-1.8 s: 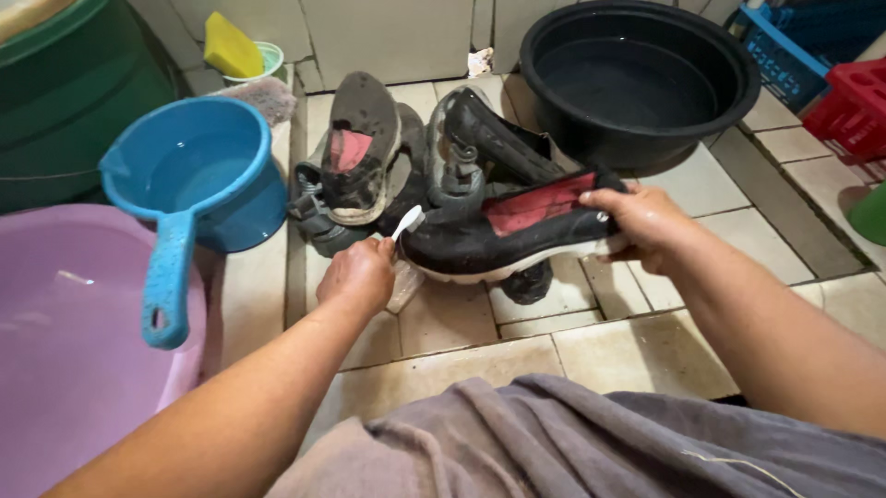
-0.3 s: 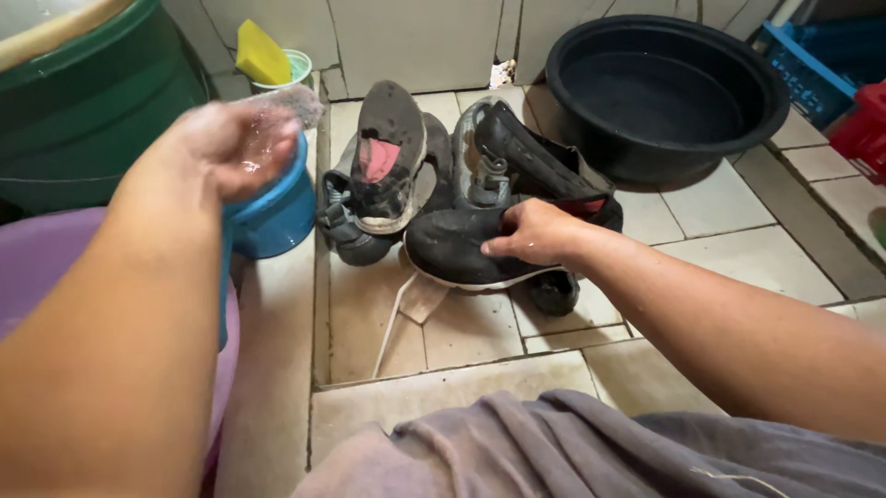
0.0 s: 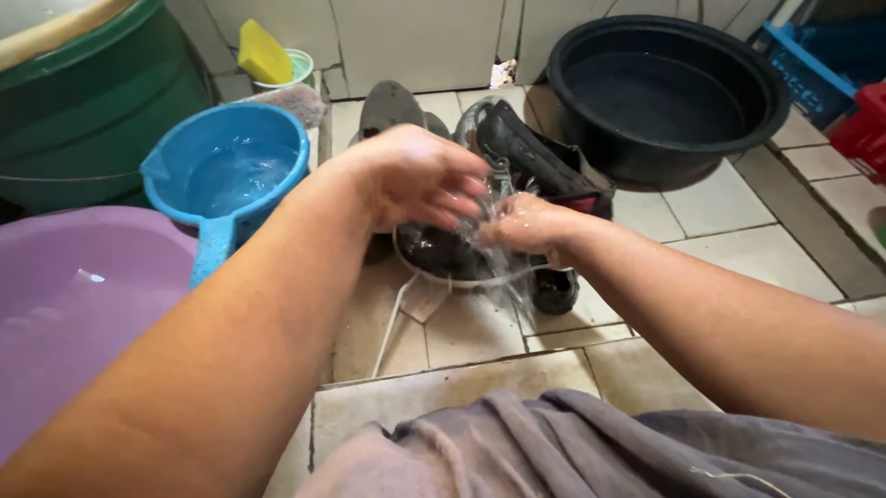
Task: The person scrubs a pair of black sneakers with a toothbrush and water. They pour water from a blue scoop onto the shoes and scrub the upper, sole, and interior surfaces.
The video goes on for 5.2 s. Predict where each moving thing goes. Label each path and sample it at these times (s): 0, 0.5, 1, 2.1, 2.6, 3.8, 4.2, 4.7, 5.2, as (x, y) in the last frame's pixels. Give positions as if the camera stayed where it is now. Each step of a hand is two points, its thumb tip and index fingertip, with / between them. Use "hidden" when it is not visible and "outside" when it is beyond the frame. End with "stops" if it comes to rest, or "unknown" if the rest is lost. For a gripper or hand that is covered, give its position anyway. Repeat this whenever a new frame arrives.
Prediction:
black slip-on sneaker with white sole and red insole: (491, 252) (491, 243) (516, 200) (584, 207) (588, 167) (606, 141) (595, 152) (577, 159) (568, 177)
white toothbrush: (393, 321) (393, 321) (393, 321) (477, 205) (552, 266) (501, 218) (522, 229) (507, 207) (507, 180)
left hand: (475, 166)/(478, 179) (266, 91)/(285, 99) (433, 230)/(426, 223) (481, 211)/(476, 224) (574, 250)/(557, 255) (502, 215)/(496, 235) (515, 225)/(511, 244) (507, 204)/(499, 234) (512, 179)/(502, 200)
right hand: (480, 242)/(487, 234) (481, 206)/(483, 218) (524, 155)/(523, 160) (568, 147)/(552, 165) (578, 107)/(573, 118) (701, 55)/(610, 75) (690, 91)/(594, 89) (663, 95)/(569, 98) (633, 101)/(555, 111)

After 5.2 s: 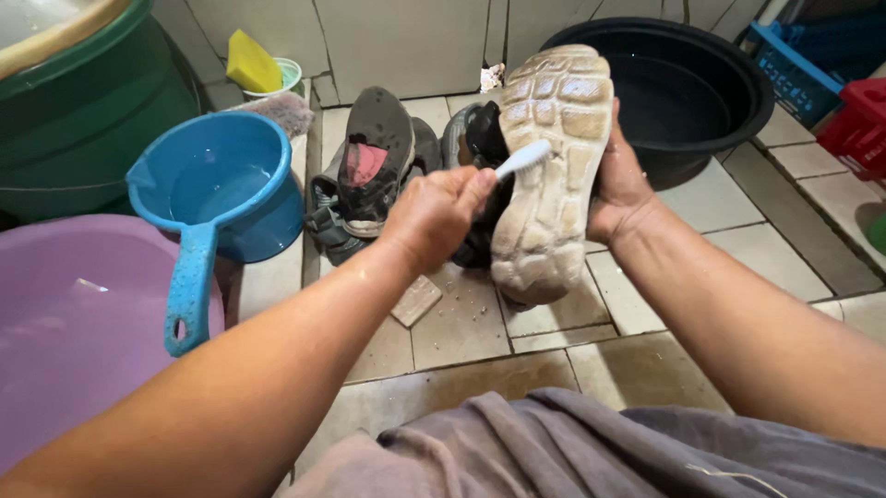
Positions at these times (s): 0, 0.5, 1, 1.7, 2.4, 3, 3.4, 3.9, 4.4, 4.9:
black slip-on sneaker with white sole and red insole: (551, 173) (539, 190) (546, 189) (542, 200) (533, 209) (510, 220) (514, 257) (516, 250) (514, 242) (516, 237)
white toothbrush: (485, 178) (500, 175) (478, 185) (494, 197) (449, 152) (454, 195) (486, 247) (491, 238) (504, 239) (521, 230)
left hand: (493, 177)/(484, 198) (507, 178)/(499, 190) (492, 176)/(484, 179) (503, 191)/(497, 192) (455, 141)/(450, 175) (455, 188)/(449, 218) (496, 239)/(489, 254) (492, 238)/(492, 260) (510, 237)/(508, 250) (521, 228)/(514, 242)
right hand: (613, 95)/(537, 107) (594, 107)/(511, 131) (602, 105)/(521, 132) (582, 112)/(508, 143) (572, 123)/(500, 152) (564, 158)/(501, 178) (556, 176)/(543, 237) (565, 144)/(532, 168) (563, 152)/(549, 138) (583, 128)/(554, 143)

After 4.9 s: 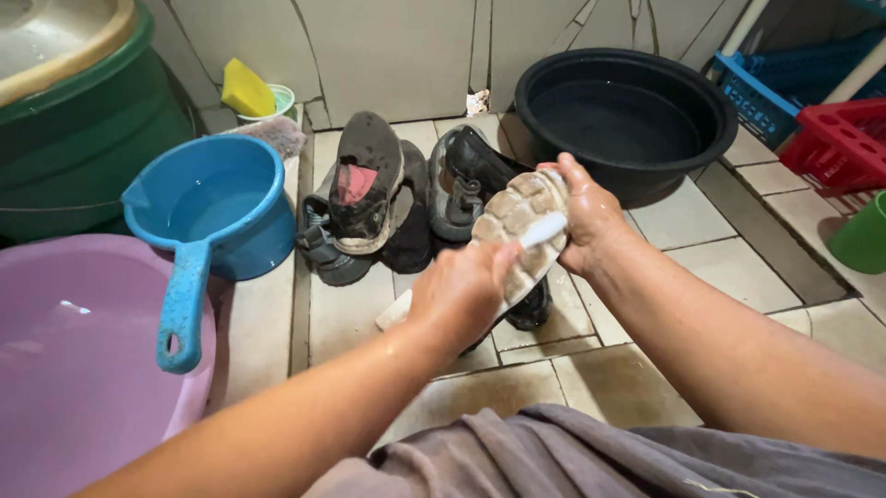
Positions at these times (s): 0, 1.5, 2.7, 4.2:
black slip-on sneaker with white sole and red insole: (505, 256) (487, 258) (491, 269) (500, 257)
white toothbrush: (509, 249) (489, 232) (484, 243) (473, 238)
left hand: (510, 246)/(503, 260) (493, 228)/(482, 249) (490, 242)/(480, 269) (479, 233)/(473, 265)
right hand: (565, 155)/(539, 169) (575, 145)/(516, 159) (544, 153)/(523, 173) (548, 166)/(550, 164)

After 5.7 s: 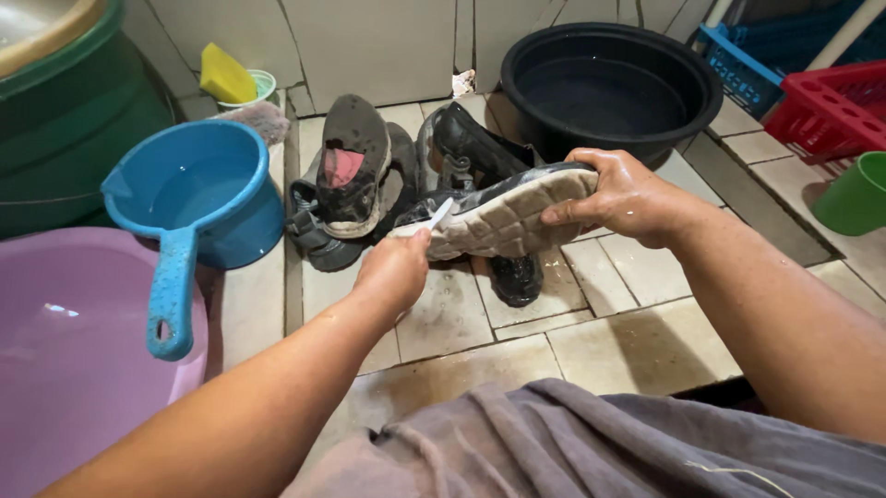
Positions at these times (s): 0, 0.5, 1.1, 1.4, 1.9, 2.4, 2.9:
black slip-on sneaker with white sole and red insole: (496, 214) (490, 215) (501, 220) (499, 224) (496, 237) (481, 242) (474, 250)
white toothbrush: (419, 235) (504, 203) (434, 236) (382, 248) (387, 260) (474, 248) hidden
left hand: (427, 228)/(423, 257) (513, 196)/(500, 221) (435, 235)/(428, 256) (389, 241)/(386, 266) (394, 251)/(380, 275) (484, 247)/(472, 269) (475, 261)/(469, 283)
right hand: (544, 219)/(549, 190) (536, 210)/(536, 185) (558, 223)/(558, 195) (557, 232)/(557, 204) (558, 254)/(564, 226) (547, 245)/(549, 212) (545, 243)/(546, 178)

